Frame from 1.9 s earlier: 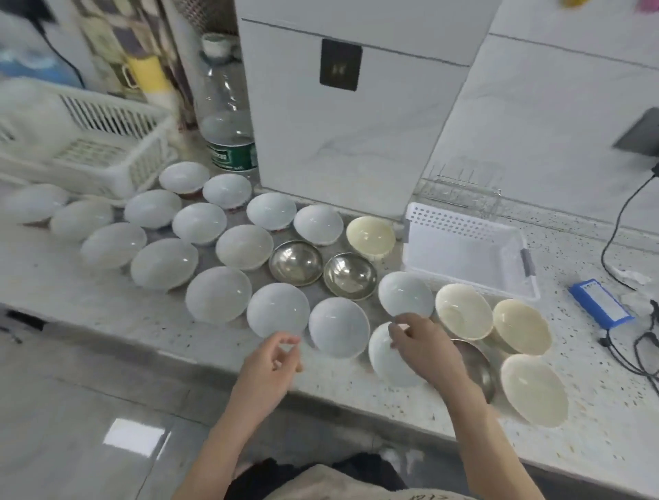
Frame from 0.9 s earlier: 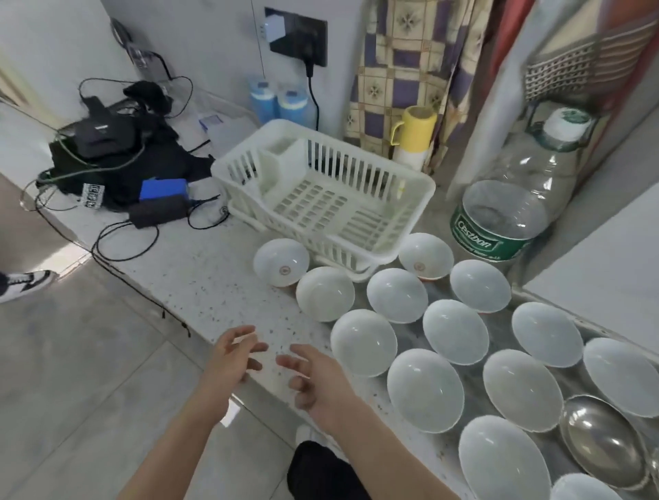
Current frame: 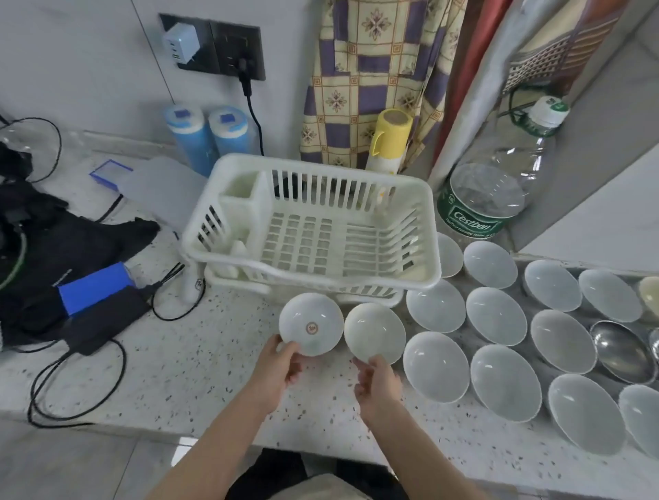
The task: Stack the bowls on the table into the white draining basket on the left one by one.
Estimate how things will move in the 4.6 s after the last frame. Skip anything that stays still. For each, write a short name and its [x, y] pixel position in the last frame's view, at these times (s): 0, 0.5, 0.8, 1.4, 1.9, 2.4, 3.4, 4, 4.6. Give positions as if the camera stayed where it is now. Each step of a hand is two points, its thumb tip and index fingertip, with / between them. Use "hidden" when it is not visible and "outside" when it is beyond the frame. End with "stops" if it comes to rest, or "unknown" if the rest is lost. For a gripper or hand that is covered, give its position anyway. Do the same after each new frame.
white bowl with red emblem: [311, 324] [290, 318] [267, 246] [260, 171] [272, 176] [275, 182] [287, 210] stops
off-white ceramic bowl: [375, 333] [392, 320] [377, 220] [301, 216] [297, 223] [291, 225] hidden hidden hidden
left hand: [298, 348]/[297, 336] [259, 339]/[277, 332] [237, 268]/[250, 262] [239, 188]/[247, 188] [253, 194]/[260, 191] [255, 197]/[263, 195] [272, 214]/[265, 196] [269, 214]/[267, 210] [276, 224]/[268, 222]
right hand: [366, 364]/[366, 359] [388, 364]/[389, 360] [383, 258]/[386, 261] [321, 228]/[317, 236] [310, 240]/[305, 239] [300, 226]/[301, 236] [313, 224]/[304, 226] [307, 219]/[315, 218] [305, 218]/[299, 226]

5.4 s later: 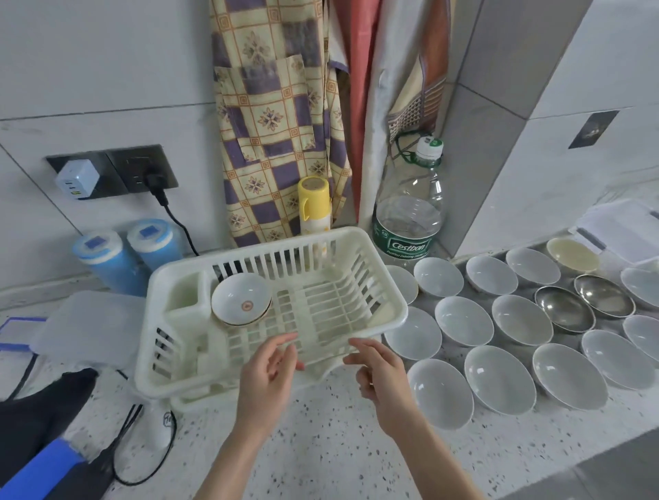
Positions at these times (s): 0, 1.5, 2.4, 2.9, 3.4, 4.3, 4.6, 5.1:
white ceramic bowl: [441, 393] [393, 406] [187, 308] [188, 280] [199, 284] [231, 291] [239, 285] [243, 291]
white ceramic bowl: [499, 379] [495, 382] [265, 282] [250, 283] [248, 292] [238, 314] [238, 314] hidden
left hand: [294, 347]/[301, 335] [390, 446]/[380, 417] [176, 340]/[173, 323] [175, 306]/[181, 297] [185, 306]/[192, 300] [207, 312]/[213, 300] [209, 296]/[194, 282] [220, 302]/[219, 288]
right hand: [357, 349]/[347, 343] [522, 422]/[517, 425] [291, 295]/[280, 301] [274, 289]/[265, 299] [272, 297]/[263, 303] [262, 285]/[252, 289] [269, 285]/[259, 290] [272, 289]/[270, 298]

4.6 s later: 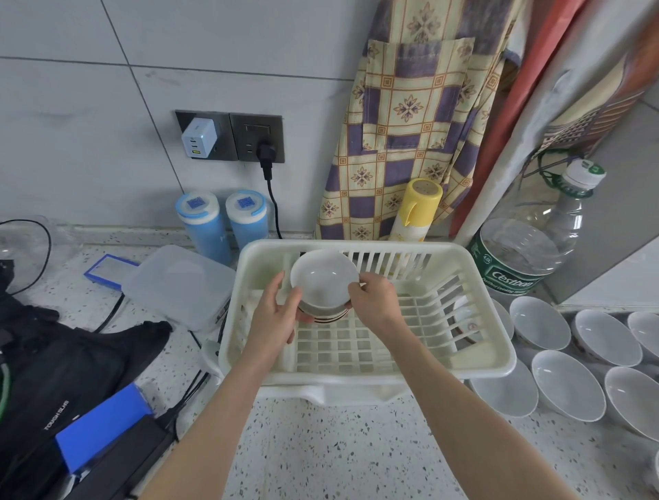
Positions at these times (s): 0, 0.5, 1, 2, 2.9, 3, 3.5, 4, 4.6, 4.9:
pale bluish-white bowl: [508, 390] [508, 390] [508, 390] [508, 390] [500, 384] [505, 395] [506, 411] [351, 315] [356, 281] [364, 277]
white ceramic bowl: [567, 386] [567, 386] [567, 386] [567, 386] [588, 392] [596, 397] [628, 336] [435, 287] [412, 295] [416, 291]
left hand: [300, 285]/[283, 266] [305, 293]/[305, 277] [304, 296]/[306, 279] [466, 414]/[468, 419] [488, 415]/[485, 403] [487, 425]/[488, 413] [464, 441]/[485, 438] [338, 348]/[344, 342] [347, 312]/[349, 308] [353, 307]/[355, 302]
right hand: [358, 287]/[346, 290] [357, 291]/[351, 299] [359, 296]/[350, 306] [574, 422]/[557, 421] [586, 424]/[572, 418] [592, 430]/[581, 425] [596, 372]/[589, 370] [436, 299]/[424, 304] [418, 317]/[407, 308] [413, 318]/[400, 309]

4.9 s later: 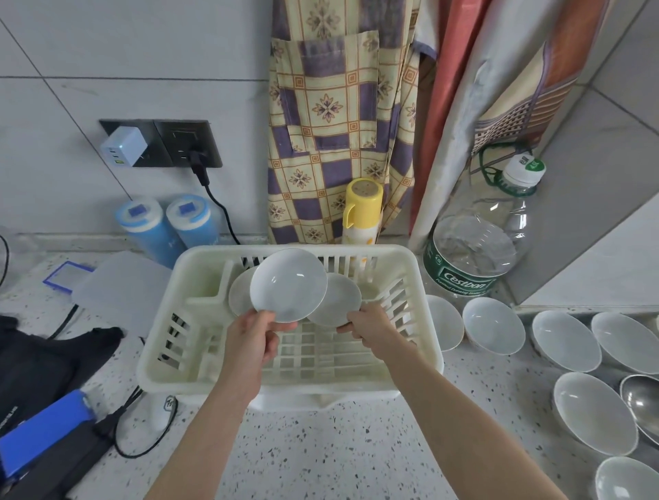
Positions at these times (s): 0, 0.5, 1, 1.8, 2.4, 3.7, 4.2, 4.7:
pale bluish-white bowl: [288, 286] [260, 281] [298, 279] [328, 291] [328, 295] [328, 301] stops
white ceramic bowl: [336, 300] [328, 299] [328, 311] [328, 311] hidden hidden hidden hidden
left hand: [274, 317]/[282, 311] [249, 311]/[260, 305] [280, 307]/[291, 299] [304, 319]/[304, 329] [316, 314]/[317, 318] [314, 317]/[318, 318] [429, 384]/[441, 395] [468, 375]/[475, 386]
right hand: [356, 323]/[346, 314] [349, 319]/[345, 313] [370, 288]/[358, 295] [358, 297]/[358, 276] [358, 301]/[354, 282] [368, 305]/[358, 303] [496, 347]/[484, 341] [523, 376]/[516, 376]

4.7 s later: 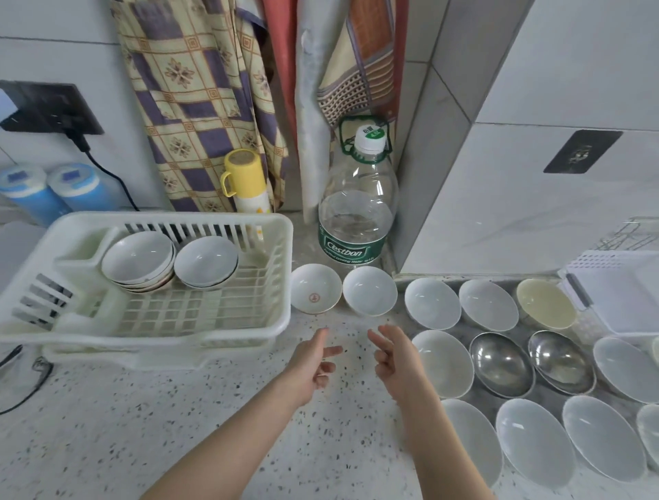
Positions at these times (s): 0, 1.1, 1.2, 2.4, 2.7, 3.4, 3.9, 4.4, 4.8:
white bowl with red emblem: [314, 288] [316, 295] [319, 303] [135, 259] [122, 240] [143, 232] [161, 234] [187, 240] [209, 244]
pale bluish-white bowl: [370, 291] [377, 295] [382, 297] [239, 230] [209, 238] [195, 251] [202, 256] [187, 268] [187, 268]
left hand: [329, 331]/[333, 340] [313, 319]/[314, 312] [313, 327]/[317, 321] [118, 284]/[134, 282] [110, 266]/[125, 261] [130, 253]/[144, 251] [145, 254]/[157, 252] [166, 252]/[175, 253] [165, 243]/[169, 243]
right hand: [379, 331]/[376, 332] [381, 326]/[374, 320] [385, 329]/[380, 323] [262, 262]/[253, 261] [237, 262]/[225, 263] [224, 263]/[219, 251] [225, 267]/[220, 252] [232, 243]/[224, 242] [239, 261]/[233, 270]

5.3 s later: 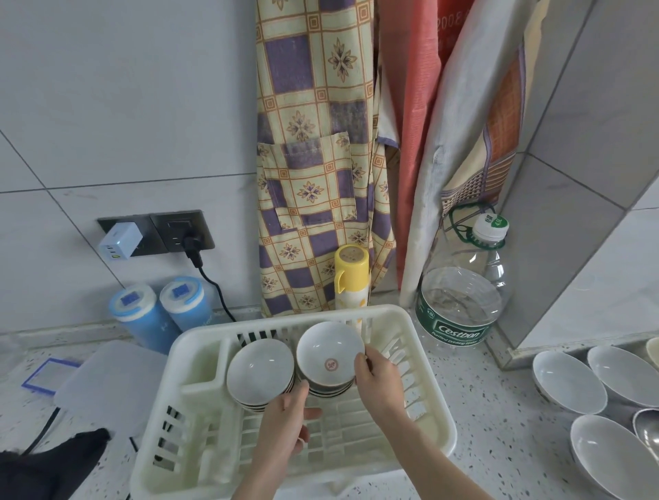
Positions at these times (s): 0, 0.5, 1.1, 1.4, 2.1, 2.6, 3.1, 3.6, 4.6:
left hand: [304, 378]/[310, 392] [311, 382]/[312, 394] [309, 381]/[315, 391] [310, 380]/[316, 390] [305, 390]/[312, 396] [324, 462]/[338, 462] outside outside outside
right hand: [362, 358]/[361, 376] [356, 356]/[350, 357] [353, 361]/[353, 347] [349, 358]/[345, 364] [354, 356]/[358, 361] [444, 444]/[428, 435] outside outside [649, 499]/outside

